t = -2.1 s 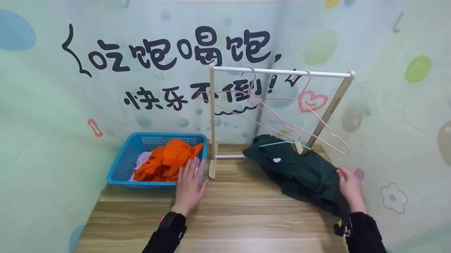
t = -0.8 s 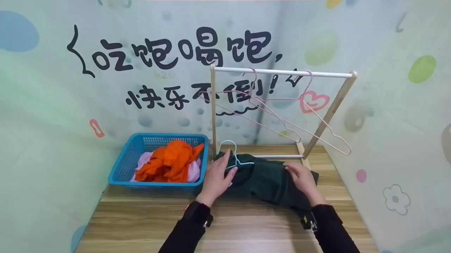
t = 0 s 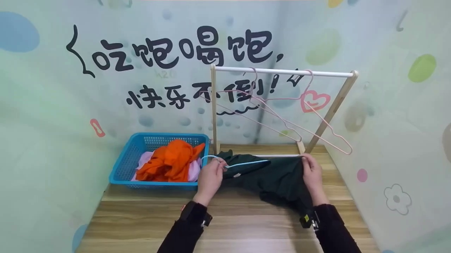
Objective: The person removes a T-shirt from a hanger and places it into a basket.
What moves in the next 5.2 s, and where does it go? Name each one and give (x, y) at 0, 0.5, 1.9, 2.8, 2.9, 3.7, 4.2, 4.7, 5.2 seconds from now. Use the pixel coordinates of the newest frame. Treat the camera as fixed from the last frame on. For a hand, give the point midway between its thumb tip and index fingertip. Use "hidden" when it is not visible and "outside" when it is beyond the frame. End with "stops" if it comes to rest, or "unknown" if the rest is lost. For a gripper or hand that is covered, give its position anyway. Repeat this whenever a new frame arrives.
dark green T-shirt: (269, 179) (270, 180) (257, 181) stops
light blue hanger: (231, 168) (228, 166) (242, 173) (287, 142) (284, 134) (256, 102) (246, 107) stops
left hand: (224, 158) (215, 157) (223, 162) (215, 167) (215, 167) (225, 175) (231, 178) (234, 179) (236, 185)
right hand: (300, 152) (310, 154) (286, 163) (336, 153) (337, 148) (300, 117) (285, 119) (294, 133) (296, 158)

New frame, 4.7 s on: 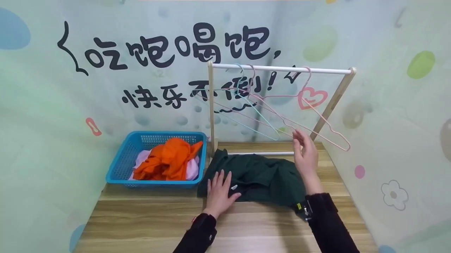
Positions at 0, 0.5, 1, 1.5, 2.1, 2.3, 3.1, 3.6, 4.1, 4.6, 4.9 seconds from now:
dark green T-shirt: (258, 179) (258, 179) (258, 179) (259, 182) (259, 186) (262, 186) (273, 174) (267, 170) (223, 150) (193, 135) (179, 131)
left hand: (234, 178) (235, 184) (236, 186) (236, 189) (234, 193) (234, 193) (234, 163) (220, 148) (185, 127) (149, 108) (134, 106)
right hand: (294, 130) (296, 155) (297, 167) (289, 182) (285, 185) (285, 184) (286, 172) (285, 174) (286, 177) (292, 177) (293, 177)

